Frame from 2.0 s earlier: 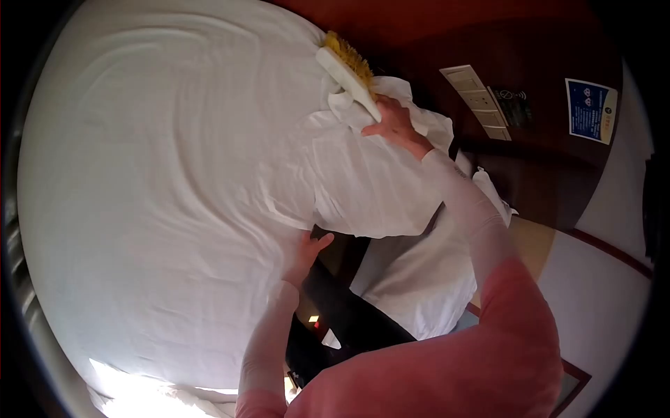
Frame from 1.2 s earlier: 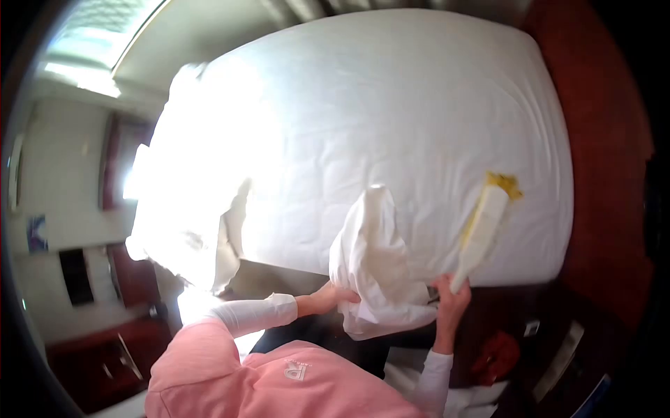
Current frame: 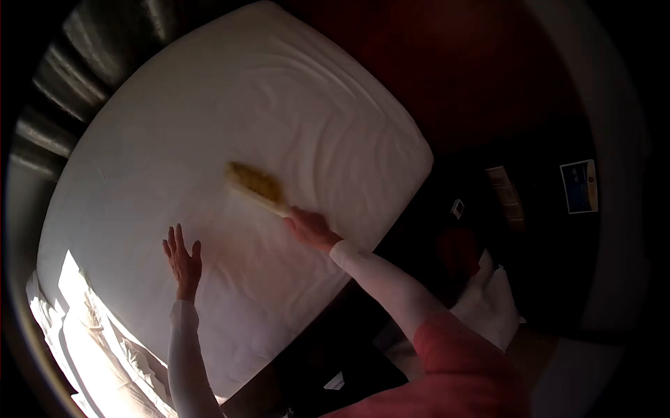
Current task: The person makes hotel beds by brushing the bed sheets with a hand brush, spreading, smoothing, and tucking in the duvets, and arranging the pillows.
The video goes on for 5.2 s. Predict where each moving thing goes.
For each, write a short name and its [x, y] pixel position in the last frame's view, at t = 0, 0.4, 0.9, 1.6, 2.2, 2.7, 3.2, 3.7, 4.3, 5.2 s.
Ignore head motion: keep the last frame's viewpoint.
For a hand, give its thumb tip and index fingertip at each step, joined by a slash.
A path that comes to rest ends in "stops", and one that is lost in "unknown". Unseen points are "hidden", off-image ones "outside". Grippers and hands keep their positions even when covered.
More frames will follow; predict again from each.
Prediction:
white hand brush with yellow bristles: [256, 188] [406, 141] [271, 55] [169, 147] [296, 31] [405, 129] [244, 153] [406, 174] [189, 294] [176, 216]
white pillow: [94, 361] [94, 361] [94, 361] [94, 361] [94, 361] [94, 361] [94, 361] [94, 361] [124, 400] [219, 340]
left hand: [197, 243]/[177, 226] [322, 286]/[310, 246] [334, 296]/[333, 264] [261, 158]/[252, 141] [262, 168]/[259, 151] [264, 160]/[261, 144] [343, 299]/[346, 284] [247, 403]/[248, 402] outside [223, 404]/[222, 407]
right hand: [287, 221]/[294, 217] [411, 181]/[415, 187] [279, 79]/[285, 86] [213, 146]/[221, 137] [308, 54]/[315, 58] [394, 155]/[397, 163] [280, 184]/[288, 183] [402, 203]/[409, 200] [228, 313]/[236, 305] [217, 247]/[228, 240]

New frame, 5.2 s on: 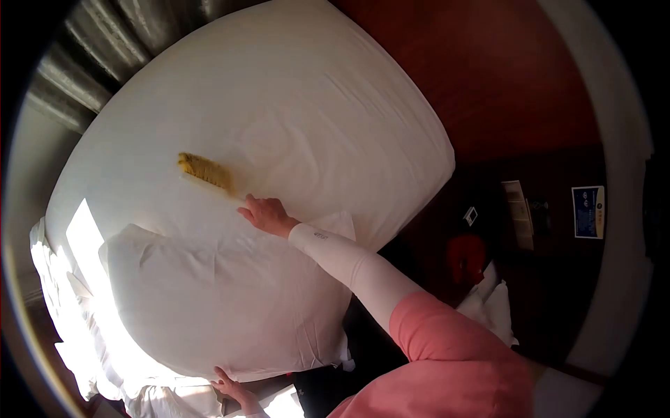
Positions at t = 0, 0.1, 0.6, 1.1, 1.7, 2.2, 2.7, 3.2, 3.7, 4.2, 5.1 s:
white hand brush with yellow bristles: [207, 176] [219, 167] [458, 187] [451, 197] [452, 196] [448, 197] [456, 204] [381, 220] [440, 253] [473, 226] [448, 230]
white pillow: [225, 303] [233, 297] [245, 290] [257, 188] [363, 88] [351, 82] stops
white duvet: [73, 329] [73, 329] [73, 329] [73, 329] [73, 329] [73, 329] [73, 329] [100, 383] outside [361, 40] [153, 177]
left hand: [214, 369]/[212, 374] [210, 364]/[220, 347] [198, 355]/[206, 346] [182, 298]/[190, 267] [290, 103]/[276, 121] [391, 173]/[389, 173] [173, 392]/[160, 403] [141, 414]/[137, 414] [230, 312]/[211, 296] [515, 200]/[543, 154] [206, 321]/[163, 327]
right hand: [242, 211]/[254, 206] [255, 195]/[266, 191] [451, 208]/[453, 216] [449, 220]/[449, 231] [453, 217]/[453, 225] [441, 223]/[439, 228] [439, 247]/[444, 248] [375, 287]/[381, 279] [440, 282]/[434, 283] [476, 252]/[478, 249] [271, 84]/[255, 61]

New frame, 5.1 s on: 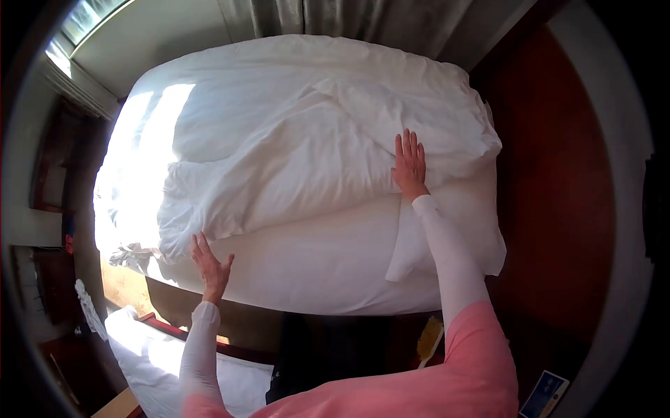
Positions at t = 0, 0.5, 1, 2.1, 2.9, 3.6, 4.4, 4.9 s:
white duvet: [283, 146] [329, 176] [329, 204] [276, 215] [406, 301] [212, 272] [220, 234] [391, 201]
left hand: [230, 257]/[200, 233] [202, 297]/[198, 295] [208, 339]/[209, 338] [172, 210]/[145, 151] [447, 417]/[482, 391] outside/[361, 410] [361, 412]/[370, 386] [449, 392]/[451, 382]
right hand: [398, 158]/[401, 135] [502, 252]/[499, 252] [458, 325]/[446, 320] [639, 167]/[624, 146] [506, 406]/[505, 394] [373, 117]/[385, 127] [263, 98]/[274, 87] [487, 256]/[481, 262]

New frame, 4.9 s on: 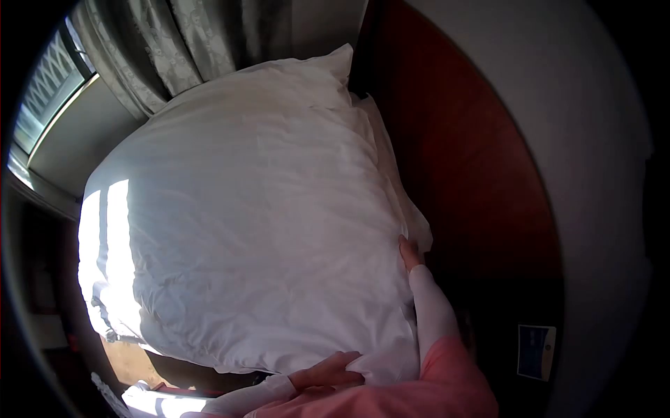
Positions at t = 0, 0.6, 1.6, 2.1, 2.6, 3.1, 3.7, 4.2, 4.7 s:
white duvet: [256, 225] [286, 239] [239, 263] [255, 273] [294, 273] [330, 240] [253, 268] [226, 269] [231, 281]
left hand: [361, 377]/[364, 367] [402, 340]/[412, 328] [200, 359]/[210, 363] [202, 366]/[206, 368] [212, 388]/[208, 396] [406, 180]/[397, 169] [290, 140]/[296, 140] [178, 263]/[172, 259] [208, 320]/[214, 320]
right hand: [400, 236]/[401, 244] [428, 167]/[426, 172] [482, 305]/[480, 300] [460, 293]/[460, 289] [471, 300]/[467, 300] [462, 321]/[458, 315] [332, 384]/[323, 357] [253, 359]/[260, 357] [311, 380]/[306, 378]

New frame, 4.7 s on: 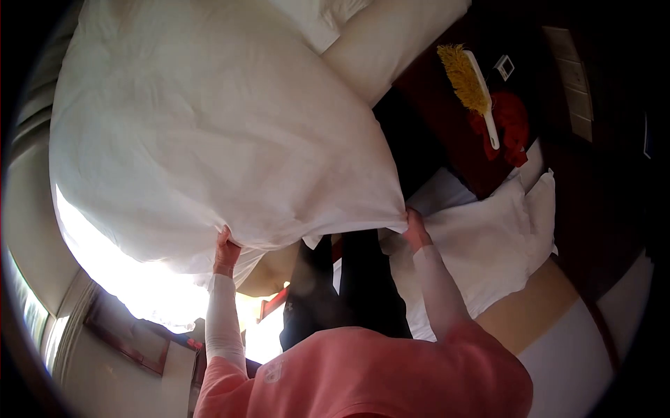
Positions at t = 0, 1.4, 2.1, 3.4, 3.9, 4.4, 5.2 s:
white duvet: [215, 146] [89, 70] [84, 68] [95, 60] [102, 69] [112, 100] [147, 139]
left hand: [224, 226]/[234, 215] [70, 59]/[64, 60] unknown
right hand: [401, 202]/[394, 202] outside outside outside outside outside [356, 113]/[350, 108]

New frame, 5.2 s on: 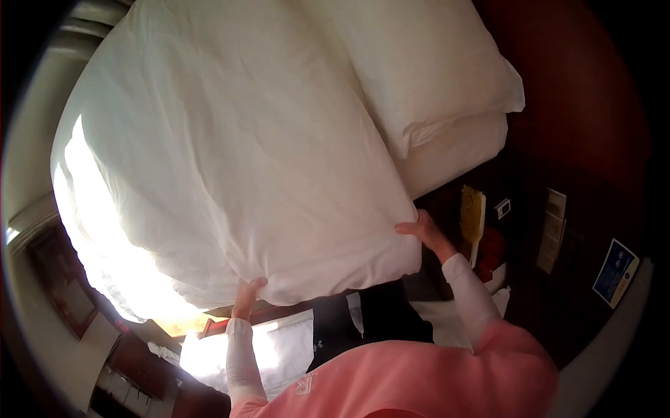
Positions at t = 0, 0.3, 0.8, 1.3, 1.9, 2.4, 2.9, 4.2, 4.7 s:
white duvet: [230, 167] [245, 203] [407, 345] [434, 397] [434, 397] [434, 397] hidden hidden hidden
white duvet: [272, 355] [272, 355] [272, 355] [272, 355] [392, 381] [361, 356] [345, 361] [413, 353] [391, 333]
left hand: [264, 283]/[262, 267] [292, 301]/[288, 284] [274, 326]/[271, 325] [428, 349]/[454, 334] [478, 393]/[480, 386] [519, 299]/[523, 288] outside [505, 340]/[506, 331] [491, 292]/[490, 284]
right hand: [401, 231]/[392, 218] [380, 256]/[381, 247] [389, 303]/[390, 302] [344, 370]/[340, 367] [340, 396]/[338, 393] [394, 332]/[396, 322] outside [488, 350]/[484, 351] [421, 363]/[415, 361]

